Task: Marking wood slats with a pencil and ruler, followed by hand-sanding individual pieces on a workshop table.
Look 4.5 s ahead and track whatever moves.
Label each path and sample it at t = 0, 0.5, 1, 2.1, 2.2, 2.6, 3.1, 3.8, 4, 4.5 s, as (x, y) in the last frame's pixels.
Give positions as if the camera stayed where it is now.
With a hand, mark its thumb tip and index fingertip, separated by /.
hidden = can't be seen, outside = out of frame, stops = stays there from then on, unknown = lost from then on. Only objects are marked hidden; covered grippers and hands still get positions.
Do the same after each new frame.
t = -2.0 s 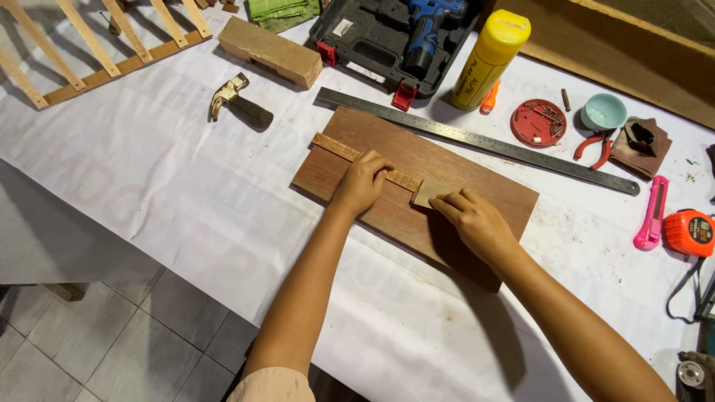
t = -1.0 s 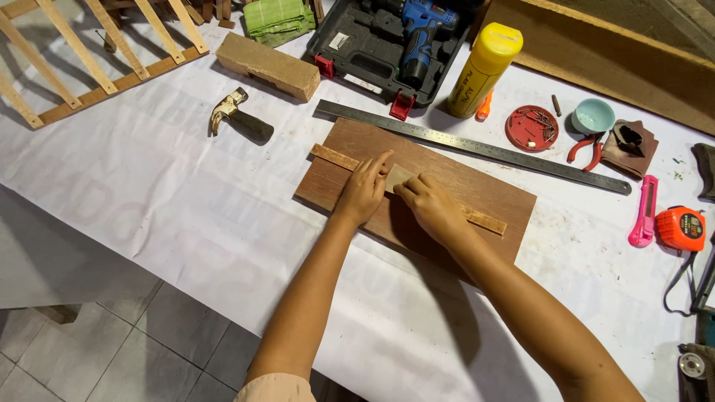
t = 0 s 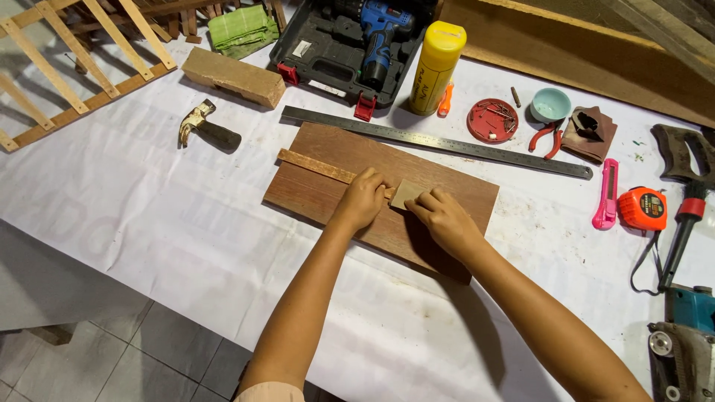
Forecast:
thin light wooden slat: (374, 185) (374, 185) (375, 188) (373, 191) (374, 189) (369, 186) (358, 190) stops
folded tan sandpaper: (411, 197) (434, 209) (418, 199) (473, 211) (451, 210) (420, 200) (440, 204) (414, 198) (439, 203) (415, 200)
left hand: (383, 184)/(386, 185) (382, 184)/(385, 184) (380, 185)/(380, 183) (393, 200)/(394, 190) (393, 201)/(397, 190) (400, 203)/(403, 191) (394, 204)/(398, 193) (395, 203)/(401, 192) (396, 204)/(400, 191) (394, 206)/(394, 193)
right hand: (423, 216)/(407, 201) (456, 230)/(432, 214) (441, 220)/(414, 203) (486, 226)/(473, 214) (459, 228)/(453, 213) (428, 216)/(420, 200) (440, 221)/(436, 205) (418, 213)/(414, 202) (433, 218)/(433, 208) (414, 214)/(411, 201)

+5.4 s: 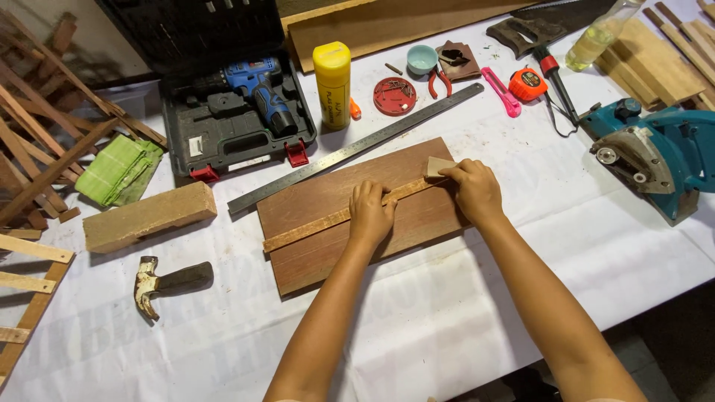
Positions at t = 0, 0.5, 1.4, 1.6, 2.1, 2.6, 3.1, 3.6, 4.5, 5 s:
thin light wooden slat: (362, 208) (372, 208) (376, 207) (373, 206) (375, 205) (376, 204) (387, 203) (399, 203) stops
folded tan sandpaper: (444, 168) (423, 184) (446, 176) (413, 184) (444, 177) (414, 189) (453, 163) (432, 182) (422, 184) (398, 195)
left hand: (395, 200)/(387, 191) (396, 208)/(388, 190) (378, 210)/(375, 203) (375, 208)/(373, 201) (375, 210)/(372, 201) (376, 209)/(372, 201) (387, 208)/(383, 198) (383, 220)/(376, 205) (361, 218)/(358, 201) (364, 219)/(357, 207)
right hand: (456, 178)/(446, 170) (442, 197)/(426, 188) (451, 188)/(445, 180) (412, 199)/(412, 191) (449, 190)/(440, 183) (420, 201)/(412, 195) (471, 178)/(457, 165) (449, 196)/(435, 183) (427, 196)/(419, 189) (405, 207)/(398, 199)

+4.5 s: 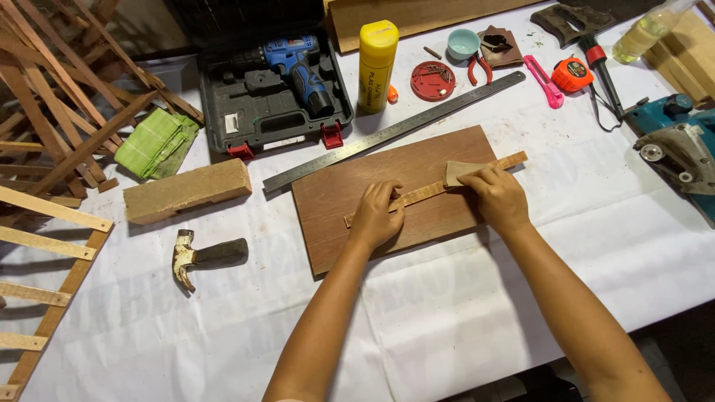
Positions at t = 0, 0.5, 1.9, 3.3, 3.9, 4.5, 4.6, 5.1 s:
folded tan sandpaper: (464, 173) (438, 184) (467, 174) (391, 194) (379, 199) (365, 205) (367, 205) (388, 201)
left hand: (400, 204)/(398, 186) (403, 205)/(397, 193) (404, 205)/(399, 201) (363, 215)/(357, 203) (355, 219)/(351, 207) stops
right hand: (468, 186)/(461, 179) (445, 196)/(437, 187) (475, 188)/(467, 179) (395, 207)/(388, 198) (388, 211)/(377, 202) (373, 222)/(364, 207) (378, 222)/(365, 207) (394, 216)/(385, 205)

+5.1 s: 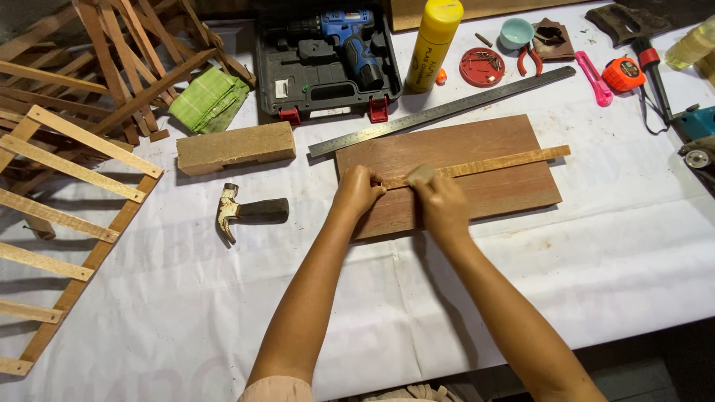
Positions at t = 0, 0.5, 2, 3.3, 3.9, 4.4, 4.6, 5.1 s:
thin light wooden slat: (469, 169) (470, 166) (469, 161) (467, 159) (458, 158) (469, 160) (463, 157) (473, 157)
folded tan sandpaper: (421, 175) (400, 171) (385, 170) (376, 149) (365, 159) (376, 163) (369, 157) (388, 160)
left hand: (385, 189)/(381, 179) (377, 187)/(376, 177) (435, 211)/(425, 213) (437, 208)/(425, 204) (442, 199)/(424, 197) (450, 199)/(436, 189) (448, 199)/(429, 209) (449, 204)/(435, 196)
right hand: (426, 190)/(418, 178) (412, 190)/(403, 176) (415, 179)/(393, 174) (397, 157)/(382, 154) (388, 167)/(371, 162) (398, 173)/(383, 170) (390, 159)/(379, 156) (414, 166)/(403, 158)

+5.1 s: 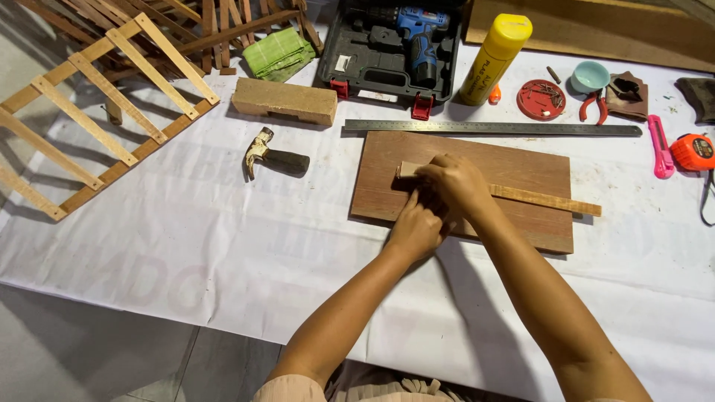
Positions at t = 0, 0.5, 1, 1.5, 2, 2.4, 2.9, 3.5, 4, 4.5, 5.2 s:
thin light wooden slat: (497, 191) (490, 193) (490, 193) (490, 193) (490, 193) (490, 193) (493, 186) (471, 199) (462, 190) (465, 177) (468, 167)
folded tan sandpaper: (413, 170) (458, 176) (589, 176) (642, 157) (628, 154) (640, 149) (626, 145) stops
left hand: (453, 226)/(443, 214) (450, 170)/(433, 166) (563, 168)/(562, 163) (614, 167)/(622, 135) (599, 165)/(600, 140) (604, 167)/(609, 146) (536, 187)/(536, 175) (456, 202)/(455, 193) (441, 194)/(441, 185) (439, 180)/(446, 172) (493, 168)/(500, 155)
right hand: (430, 179)/(420, 168) (474, 195)/(468, 179) (621, 194)/(624, 180) (670, 166)/(671, 153) (652, 163)/(651, 153) (655, 160)/(655, 148) (564, 208)/(563, 192) (506, 209)/(502, 195) (488, 199)/(488, 187) (488, 188)/(489, 174) (539, 171)/(543, 156)

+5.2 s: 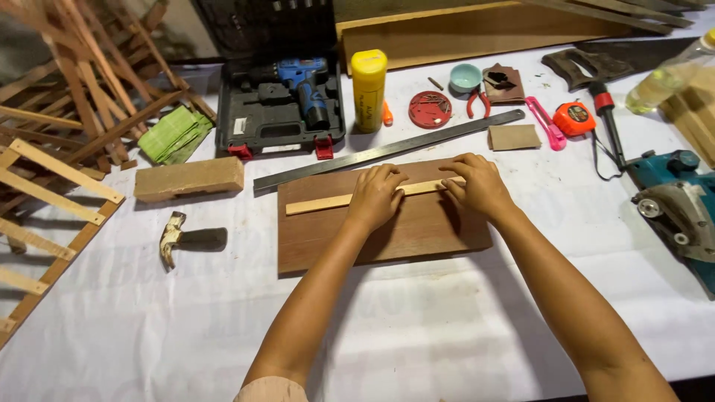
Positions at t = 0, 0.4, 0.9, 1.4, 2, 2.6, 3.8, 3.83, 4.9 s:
black brush with red band: (610, 121) (610, 121) (579, 118) (595, 110) (493, 151) (410, 212) (424, 212) (432, 210) (316, 232)
left hand: (402, 191)/(404, 178) (525, 170)/(536, 155) (576, 139)/(591, 126) (582, 132)/(600, 115) (474, 166)/(488, 148) (359, 206)/(361, 202) (372, 209)/(369, 197) (369, 209)/(365, 196) (291, 213)/(298, 191)
right hand: (443, 183)/(442, 169) (566, 162)/(568, 149) (588, 134)/(588, 115) (607, 126)/(614, 100) (507, 163)/(508, 145) (414, 224)/(413, 210) (421, 224)/(426, 211) (428, 223)/(434, 210) (314, 250)/(312, 232)

